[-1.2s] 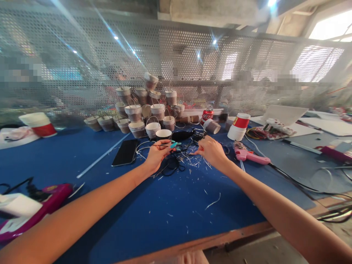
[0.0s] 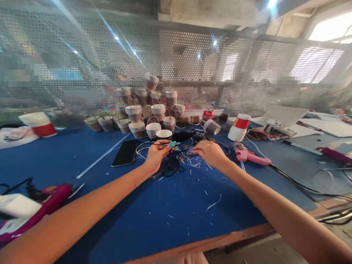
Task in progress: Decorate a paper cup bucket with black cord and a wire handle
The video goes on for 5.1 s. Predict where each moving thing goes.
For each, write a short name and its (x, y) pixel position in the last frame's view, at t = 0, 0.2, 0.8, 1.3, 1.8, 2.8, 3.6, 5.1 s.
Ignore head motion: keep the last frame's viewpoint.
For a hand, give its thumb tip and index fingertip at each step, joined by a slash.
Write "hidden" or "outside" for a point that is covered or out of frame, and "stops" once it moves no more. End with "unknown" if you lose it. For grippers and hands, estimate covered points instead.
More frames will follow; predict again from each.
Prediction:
small teal cutter: (172, 144) (172, 144) (175, 146) (174, 146) (175, 146) (175, 147) (176, 148) (178, 151)
left hand: (174, 146)/(169, 143) (175, 146)/(170, 142) (175, 148)/(171, 144) (175, 147)/(171, 144) (175, 147)/(171, 143) (175, 147)/(170, 143) (176, 149)/(172, 143) (178, 153)/(175, 146)

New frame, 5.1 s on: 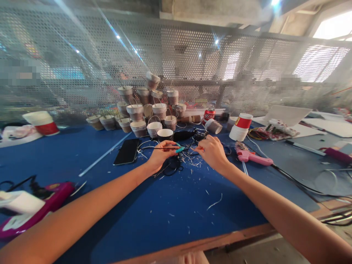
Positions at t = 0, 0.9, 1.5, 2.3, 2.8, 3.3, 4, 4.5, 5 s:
left hand: (179, 152)/(176, 145) (178, 148)/(177, 146) (181, 152)/(178, 150) (177, 152)/(174, 155) (178, 154)/(178, 156) (181, 153)/(179, 160) (178, 150)/(177, 157) (178, 149)/(177, 155) (177, 147)/(175, 152)
right hand: (195, 148)/(198, 153) (194, 148)/(199, 154) (195, 147)/(200, 153) (199, 144)/(202, 152) (198, 144)/(202, 152) (198, 147)/(200, 154) (211, 155)/(194, 143) unknown

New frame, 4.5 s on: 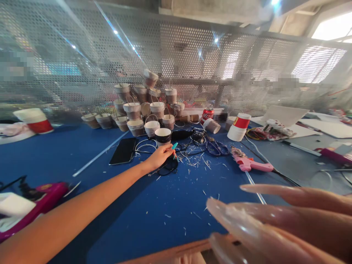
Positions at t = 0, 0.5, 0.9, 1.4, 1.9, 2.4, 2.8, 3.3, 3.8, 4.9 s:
pink hot glue gun: (249, 163) (249, 163) (245, 161) (243, 153) (208, 136) (208, 139) (204, 144) (200, 147) stops

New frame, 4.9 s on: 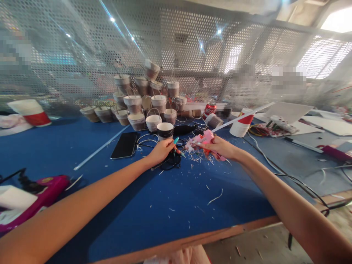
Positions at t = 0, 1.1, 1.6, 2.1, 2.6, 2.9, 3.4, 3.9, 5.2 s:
pink hot glue gun: (206, 142) (206, 141) (206, 141) (207, 141) (208, 141) (208, 141) (209, 141) (210, 141) (240, 146)
right hand: (198, 144)/(207, 153) (198, 144)/(206, 153) (198, 144)/(202, 151) (198, 144)/(207, 153) (199, 144)/(209, 153) (199, 143)/(211, 153) (201, 143)/(213, 152) (203, 144)/(214, 152) (243, 150)/(244, 150)

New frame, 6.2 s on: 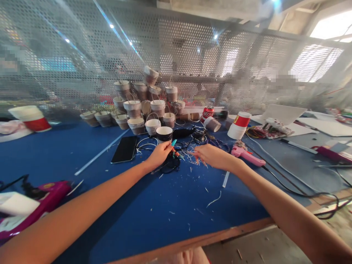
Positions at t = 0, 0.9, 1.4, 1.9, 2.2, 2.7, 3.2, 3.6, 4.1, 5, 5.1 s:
small teal cutter: (174, 143) (177, 144) (178, 145) (179, 146) (179, 146) (178, 147) (177, 145) (181, 148) (182, 151) (180, 148) (179, 147)
left hand: (176, 144)/(173, 150) (176, 146)/(174, 152) (177, 147)/(176, 154) (179, 148)/(177, 155) (179, 148)/(178, 155) (178, 148)/(175, 155) (177, 147)/(176, 154) (179, 149)/(176, 157) (182, 151)/(180, 156) stops
right hand: (196, 154)/(198, 163) (200, 153)/(196, 157) (197, 151)/(197, 153) stops

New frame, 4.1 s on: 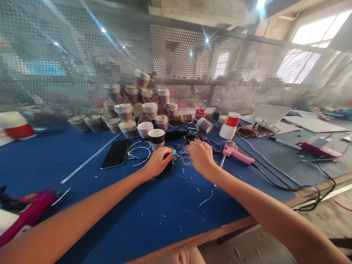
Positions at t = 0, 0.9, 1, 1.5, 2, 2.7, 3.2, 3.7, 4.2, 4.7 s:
small teal cutter: (174, 153) (172, 150) (172, 149) (171, 150) (175, 152) (172, 148) stops
left hand: (174, 153)/(172, 158) (173, 152)/(172, 158) (173, 152)/(172, 159) (172, 151)/(170, 159) (174, 153)/(172, 160) (170, 149)/(169, 154) (167, 149)/(166, 154) (170, 152)/(169, 156) (170, 152)/(168, 157) (169, 150)/(166, 156)
right hand: (190, 150)/(190, 155) (189, 149)/(189, 153) (189, 151)/(189, 155) (189, 156)/(190, 158) (192, 151)/(192, 155) (189, 152)/(190, 155) (185, 155)/(187, 155) (189, 154)/(188, 156) (186, 153)/(187, 155) (183, 154)/(187, 156)

